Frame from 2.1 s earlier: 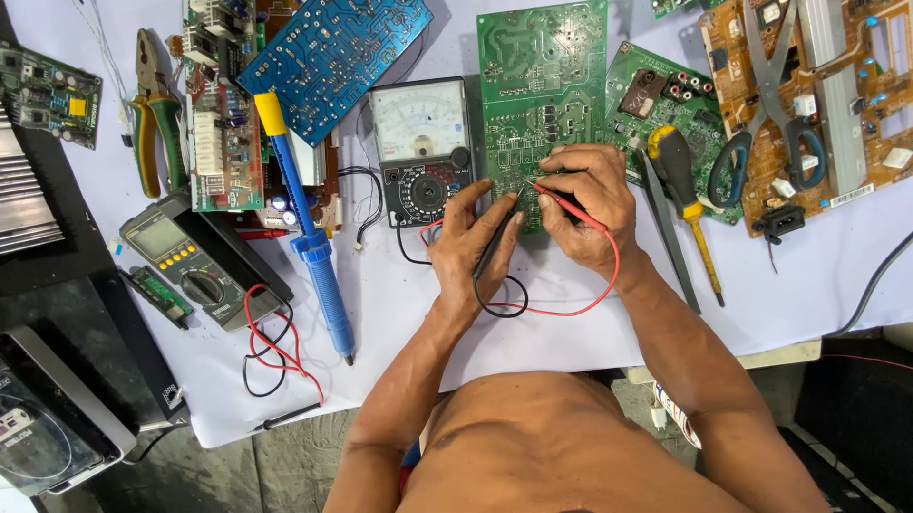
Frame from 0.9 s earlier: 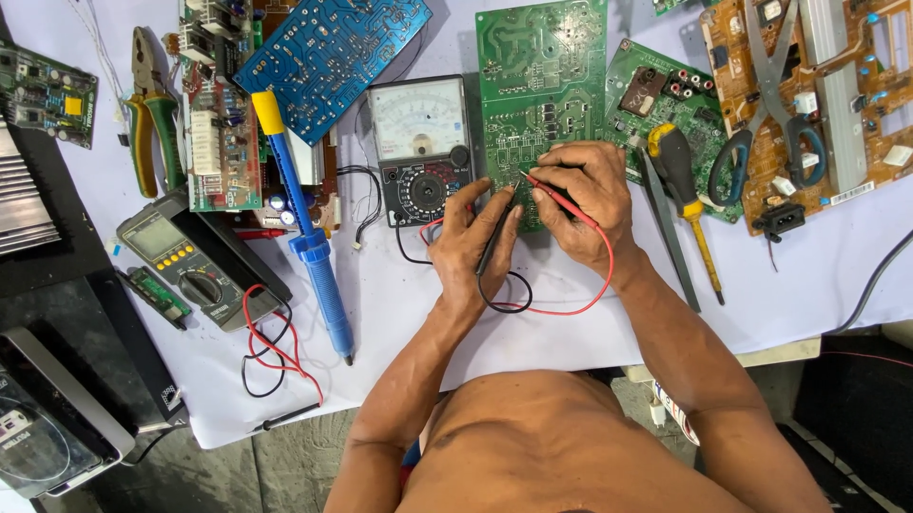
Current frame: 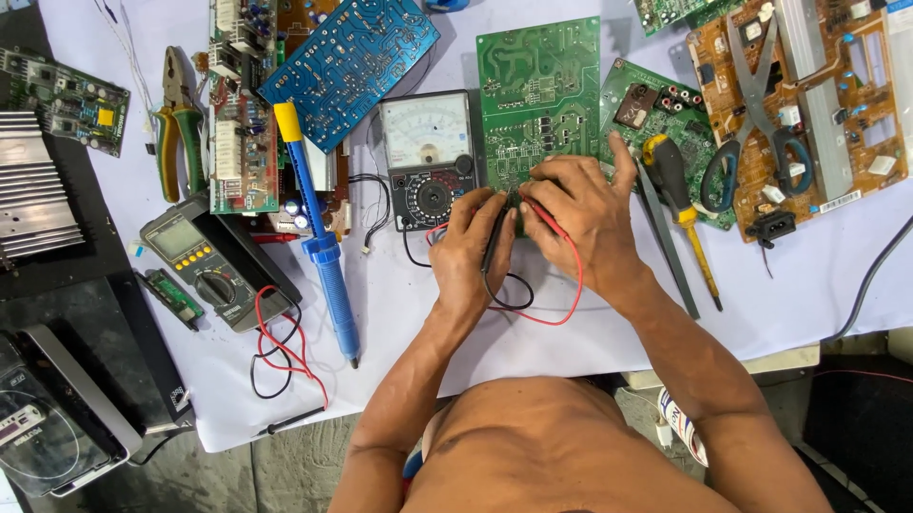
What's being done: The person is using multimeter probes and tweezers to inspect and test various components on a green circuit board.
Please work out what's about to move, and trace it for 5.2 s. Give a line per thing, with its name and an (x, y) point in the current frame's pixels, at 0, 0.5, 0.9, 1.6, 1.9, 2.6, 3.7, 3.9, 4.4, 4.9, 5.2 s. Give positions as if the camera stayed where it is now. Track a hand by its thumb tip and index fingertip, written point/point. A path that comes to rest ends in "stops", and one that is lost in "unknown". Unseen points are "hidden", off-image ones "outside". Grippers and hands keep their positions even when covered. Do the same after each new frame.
red multimeter probe: (544, 217) (557, 213) (554, 232) (551, 230) (522, 228) (534, 224) (521, 243) (530, 248) (544, 215) (549, 208) (551, 204)
black multimeter probe: (494, 238) (499, 233) (514, 232) (529, 211) (505, 202) (530, 209) (499, 226) (499, 235) (476, 222) (468, 224) (466, 224)
left hand: (514, 211)/(509, 197) (522, 212)/(514, 198) (535, 212)/(516, 201) (671, 408)/(675, 363) (756, 413)/(711, 370) (750, 403)/(718, 368) (504, 246)/(499, 168) (519, 231)/(517, 187) (500, 210)/(497, 192) (492, 207)/(492, 198) (490, 206)/(492, 196)
right hand: (519, 198)/(525, 194) (525, 201)/(529, 193) (520, 209)/(513, 191) (515, 196)/(521, 192) (503, 185)/(509, 188) (509, 187)/(513, 183) (490, 224)/(505, 205) (505, 218)/(519, 209) (505, 204)/(513, 190) (514, 191)/(520, 185) (518, 189)/(520, 183)

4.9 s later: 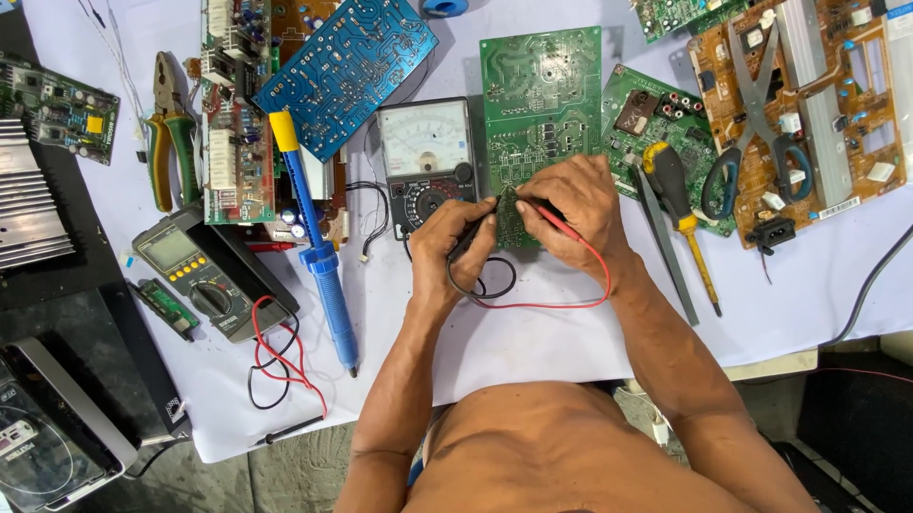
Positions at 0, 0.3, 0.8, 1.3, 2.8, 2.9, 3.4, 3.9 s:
red multimeter probe: (552, 219) (554, 215) (560, 200) (556, 194) (552, 282) (555, 291) (459, 287) (444, 202)
black multimeter probe: (469, 235) (468, 235) (470, 221) (478, 220) (496, 295) (505, 302) (433, 290) (385, 252)
long metal tweezers: (665, 244) (665, 244) (665, 244) (665, 244) (665, 244) (665, 244) (646, 202) (632, 301)
left hand: (493, 218)/(494, 208) (492, 216)/(494, 206) (489, 201)/(489, 186) (496, 193)/(499, 180) (503, 264)/(521, 230) (510, 273)/(527, 234) (445, 257)/(440, 231) (472, 289)/(480, 242)
right hand: (516, 201)/(522, 195) (520, 199)/(522, 193) (526, 188)/(529, 171) (525, 174)/(526, 163) (518, 263)/(521, 250) (518, 277)/(521, 257) (640, 241)/(650, 224) (634, 251)/(645, 211)

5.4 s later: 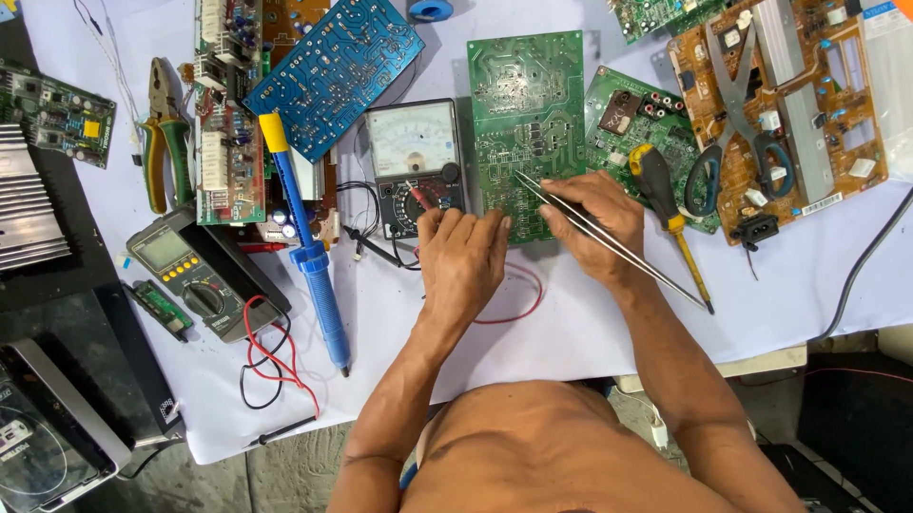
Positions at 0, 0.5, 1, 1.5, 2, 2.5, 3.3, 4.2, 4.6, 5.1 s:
long metal tweezers: (611, 239) (586, 252) (593, 260) (590, 266) (592, 262) (601, 266) (614, 258) (581, 260) (575, 262) (584, 250)
left hand: (508, 222)/(501, 216) (524, 242)/(479, 201) stops
right hand: (540, 204)/(544, 187) (529, 217)/(532, 211) (522, 218)/(525, 216) (517, 229)/(514, 220) (525, 222)/(520, 212) (525, 236)/(519, 229) (525, 239)/(521, 232) (517, 232)/(513, 220) (513, 231)/(508, 215) (526, 216)/(523, 199)

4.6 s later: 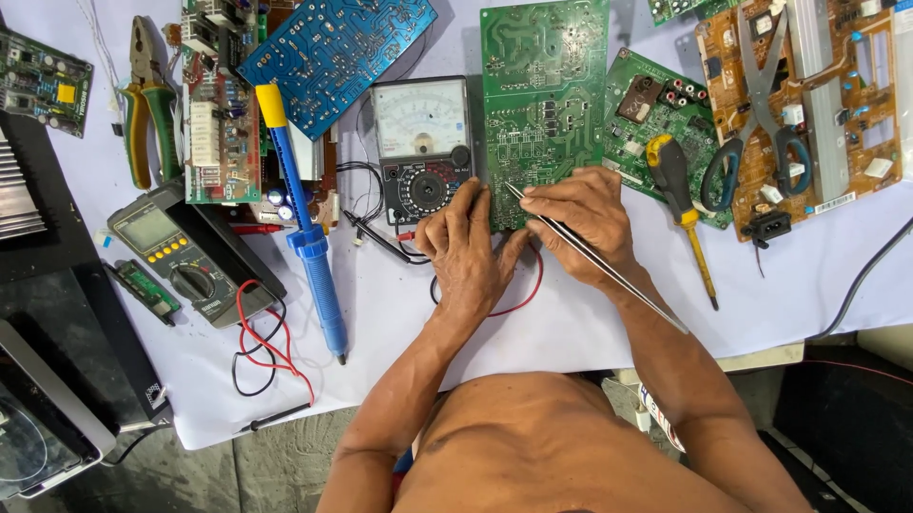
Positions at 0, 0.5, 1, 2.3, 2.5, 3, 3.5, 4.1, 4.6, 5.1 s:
long metal tweezers: (596, 258) (606, 246) (618, 247) (623, 245) (619, 246) (618, 245) (602, 240) (592, 240) (612, 251) (602, 253)
left hand: (526, 226)/(485, 192) (532, 226)/(487, 190) (532, 227)/(488, 190) (645, 458)/(710, 400) (652, 453)/(700, 396) (653, 399)/(671, 346) (534, 223)/(481, 180) (538, 223)/(484, 179) (538, 223)/(485, 184) (529, 222)/(485, 185)
right hand: (527, 222)/(522, 205) (542, 206)/(539, 189) (540, 208)/(538, 193) (548, 201)/(548, 186) (549, 197)/(549, 182) (540, 211)/(538, 196) (542, 200)/(539, 188) (531, 212)/(528, 195) (535, 216)/(530, 196) (522, 226)/(516, 210)

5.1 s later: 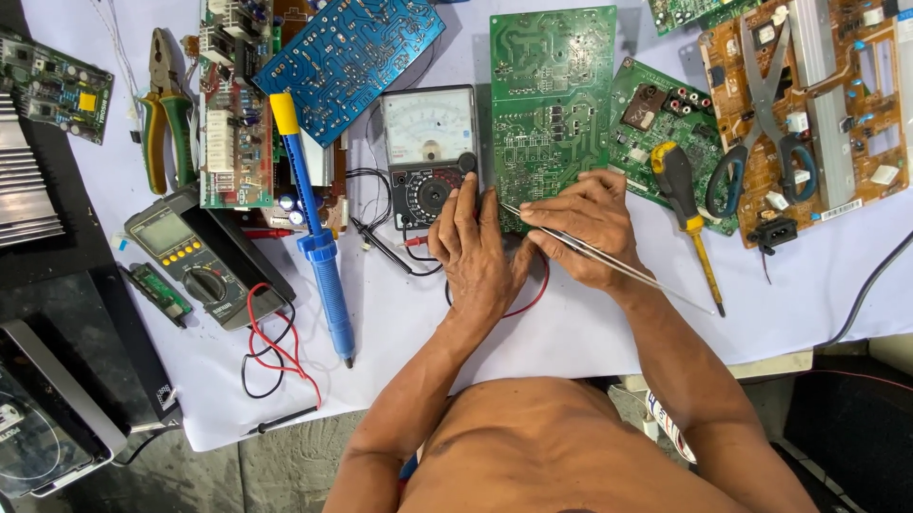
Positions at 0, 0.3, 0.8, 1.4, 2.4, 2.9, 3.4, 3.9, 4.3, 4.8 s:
long metal tweezers: (606, 258) (600, 259) (600, 258) (600, 262) (623, 254) (626, 263) (611, 265) (632, 262) (611, 265) (611, 266)
left hand: (535, 228)/(492, 192) (539, 226)/(492, 191) (536, 226)/(492, 191) (540, 226)/(493, 193) (545, 227)/(496, 211) stops
right hand: (527, 232)/(522, 216) (533, 223)/(528, 206) (533, 223)/(527, 206) (534, 224)/(528, 206) (552, 213)/(548, 194) (549, 224)/(544, 213) stops

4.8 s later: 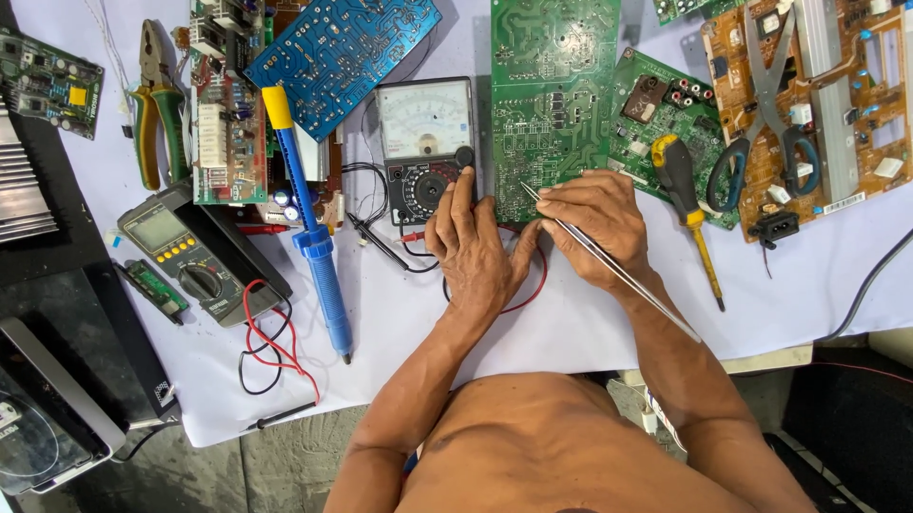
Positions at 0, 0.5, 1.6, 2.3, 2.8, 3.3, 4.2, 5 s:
black multimeter probe: (377, 241) (377, 241) (377, 241) (369, 249) (389, 252) (393, 265) (477, 222) (471, 212)
long metal tweezers: (611, 262) (612, 264) (642, 260) (625, 258) (624, 259) (628, 258) (611, 242) (608, 247)
left hand: (539, 219)/(493, 203) (540, 220)/(492, 204) (520, 223)/(492, 208) (376, 247)/(366, 234) (382, 265)/(390, 261) (393, 272)/(399, 262) (491, 213)/(486, 196) (488, 209)/(479, 194)
right hand: (543, 220)/(538, 209) (541, 224)/(538, 213) (549, 231)/(548, 227) (543, 225)/(539, 216) (544, 229)/(539, 222) (544, 226)/(543, 209) (545, 207)/(543, 181) (542, 209)/(539, 187)

